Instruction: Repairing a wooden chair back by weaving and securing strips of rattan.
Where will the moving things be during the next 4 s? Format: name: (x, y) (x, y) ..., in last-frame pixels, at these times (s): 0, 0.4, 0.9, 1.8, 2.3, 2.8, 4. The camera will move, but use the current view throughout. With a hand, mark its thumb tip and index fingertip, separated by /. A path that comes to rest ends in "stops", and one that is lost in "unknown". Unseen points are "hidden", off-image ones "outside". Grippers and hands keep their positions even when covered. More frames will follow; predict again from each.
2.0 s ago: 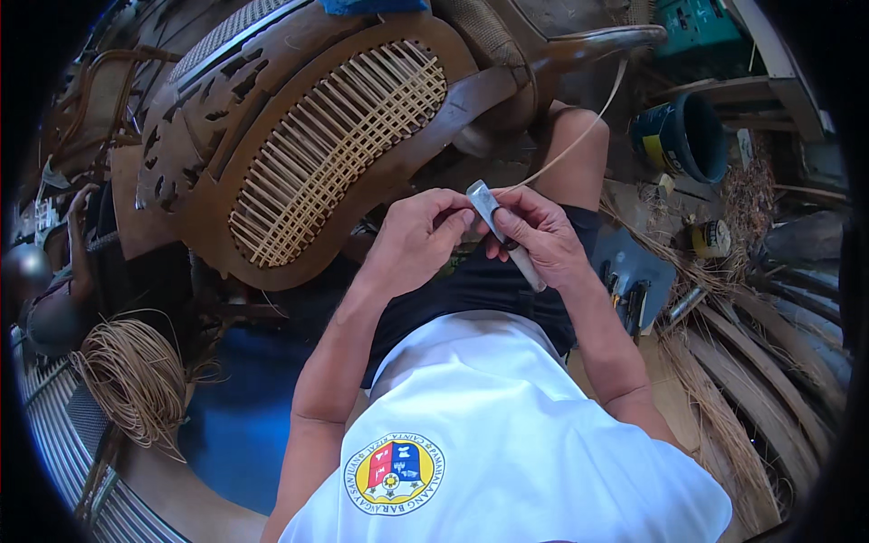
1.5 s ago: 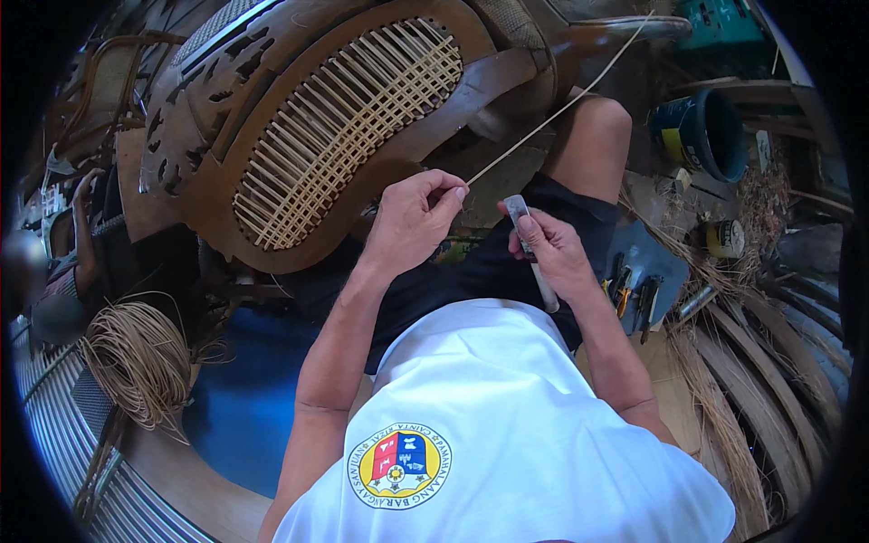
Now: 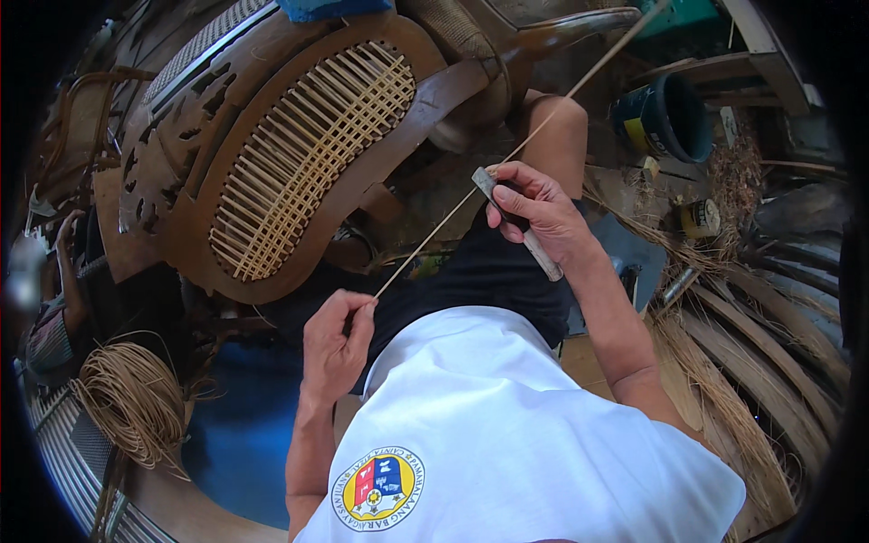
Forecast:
thin rattan strip: (509, 159) (487, 190) (374, 228) (377, 194) (448, 138) (494, 136) (453, 169)
knife with pale handle: (517, 224) (584, 183) (669, 147) (441, 138) (514, 146) (493, 226) (503, 197)
left hand: (367, 309)/(370, 308) (319, 351)/(322, 354) (236, 375)/(238, 375) (310, 60)/(300, 33) (418, 179)/(426, 179) (422, 181)/(425, 188) (392, 246)/(390, 248)
right hand: (502, 188)/(488, 178) (571, 135)/(560, 124) (671, 103)/(667, 97) (386, 116)/(382, 123) (513, 72)/(487, 88) (475, 182)/(452, 174) (477, 158)/(464, 155)

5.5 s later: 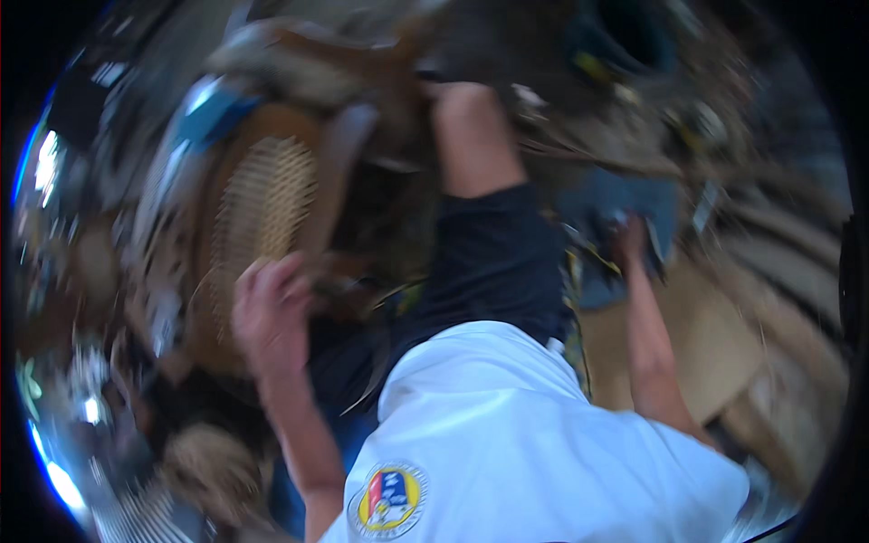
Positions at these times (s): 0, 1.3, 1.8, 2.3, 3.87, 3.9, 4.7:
thin rattan strip: (369, 383) (282, 350) (299, 371) (261, 362) (320, 288) (321, 286) (344, 255)
left hand: (268, 274)/(269, 261) (245, 387)/(242, 385) (246, 381)/(244, 381) (237, 373)/(234, 373) (256, 359)/(256, 358) (257, 360)/(257, 359) (250, 359)/(249, 362)
right hand: (617, 217)/(622, 210) (339, 287)/(346, 280) (386, 280)/(358, 255) (270, 362)/(267, 351) (396, 219)/(400, 214) (405, 207)/(410, 202) (485, 135)/(493, 131)

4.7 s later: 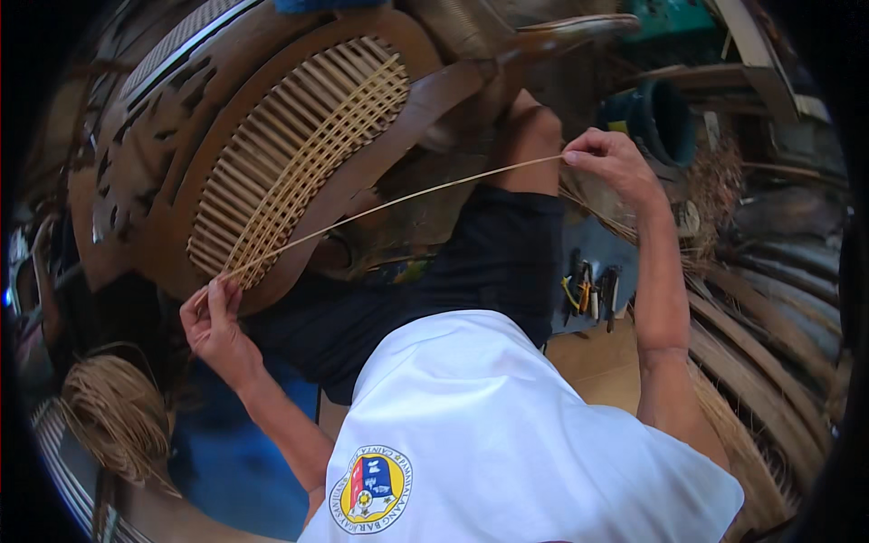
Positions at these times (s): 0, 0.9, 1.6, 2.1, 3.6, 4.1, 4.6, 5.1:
thin rattan strip: (401, 200) (419, 184) (509, 178) (573, 239) (393, 42) (391, 47) (415, 87) (443, 138)
left hand: (213, 283)/(209, 285) (233, 286)/(233, 289) (326, 153)/(330, 154) (389, 195)/(390, 194) (386, 74)/(380, 71) (385, 72)/(375, 72) (359, 103)/(355, 101) (361, 152)/(358, 145)
right hand: (569, 158)/(571, 156) (589, 121)/(596, 122) (612, 202)/(615, 210) (420, 212)/(425, 171) (413, 41)/(415, 38) (409, 46)/(414, 42) (417, 45)/(412, 53) (444, 63)/(429, 70)

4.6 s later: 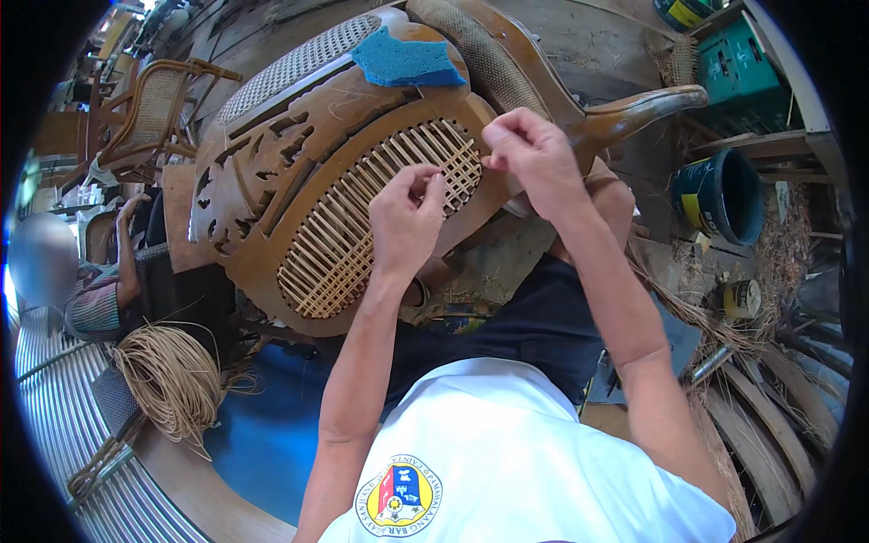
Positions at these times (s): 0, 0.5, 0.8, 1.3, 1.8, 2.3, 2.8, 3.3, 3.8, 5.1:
thin rattan strip: (488, 172) (506, 225) (489, 230) (488, 229) (475, 110) (604, 191) (632, 340) (633, 414) (637, 418) hidden
left hand: (439, 181)/(436, 176) (437, 226)/(435, 218) (437, 227)/(436, 221) (437, 221)/(436, 217) (474, 153)/(461, 145) (435, 255)/(417, 229) (413, 239)/(413, 225) (490, 282)/(488, 268) (481, 286)/(479, 272) (477, 294)/(475, 279)
right hand: (490, 134)/(487, 139) (513, 155)/(500, 160) (514, 153)/(495, 154) (511, 154)/(494, 157) (494, 115)/(498, 111) (657, 178)/(656, 176) (676, 377)/(678, 376) (607, 390)/(611, 392) (581, 396)/(583, 394) (635, 367)/(639, 364)

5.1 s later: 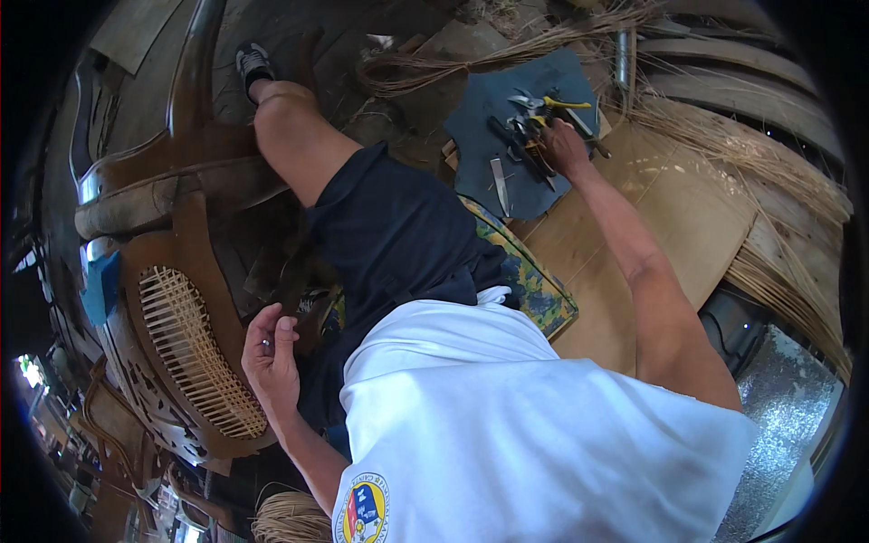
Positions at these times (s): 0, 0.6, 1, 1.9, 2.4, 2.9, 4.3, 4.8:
thin rattan strip: hidden hidden hidden (125, 243) (165, 170) (168, 164) (149, 276) (151, 274)
small pointed metal blade: (500, 186) (508, 173) (515, 162) (198, 299) (182, 272) (194, 268) (178, 259) (189, 259)
left hand: (282, 321)/(276, 308) (311, 309)/(302, 293) (395, 226)/(387, 195) (187, 352)/(199, 345) (164, 324)/(167, 321) (175, 313)/(179, 311) (164, 312)/(170, 308) (173, 310)/(174, 304)
right hand: (546, 142)/(546, 135) (501, 194)/(507, 191) (525, 170)/(519, 165) (124, 228)/(124, 217) (149, 281)/(146, 268) (153, 278)/(149, 263) (153, 277)/(151, 258) (155, 271)/(149, 254)

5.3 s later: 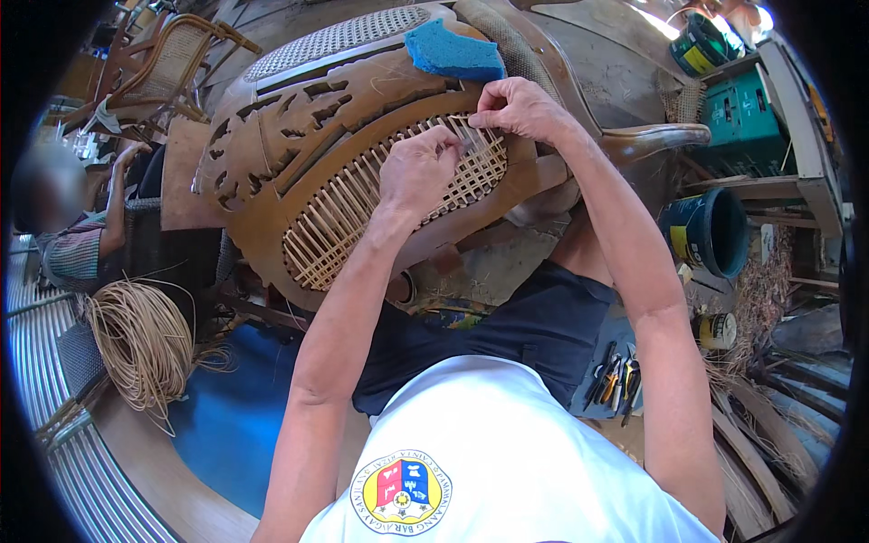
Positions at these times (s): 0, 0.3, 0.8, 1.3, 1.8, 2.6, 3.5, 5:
thin rattan strip: (463, 115) (466, 116) (469, 107) (473, 113) (493, 127) (497, 130) (488, 129) (566, 109)
small pointed metal blade: (462, 147) (463, 148) (467, 145) (472, 142) (465, 140) (473, 139) (469, 139) (437, 158)
left hand: (458, 148)/(454, 145) (458, 151)/(454, 149) (464, 141)/(455, 139) (464, 147)/(455, 144) (467, 143)/(452, 140) (469, 152)/(450, 144) (463, 150)/(449, 142) (426, 158)/(415, 164)
right hand: (474, 122)/(487, 116) (476, 123)/(487, 115) (482, 118)/(496, 114) (485, 118)/(501, 115) (497, 121)/(504, 122) (504, 132)/(511, 132) (499, 130)/(501, 125) (485, 120)/(489, 117)

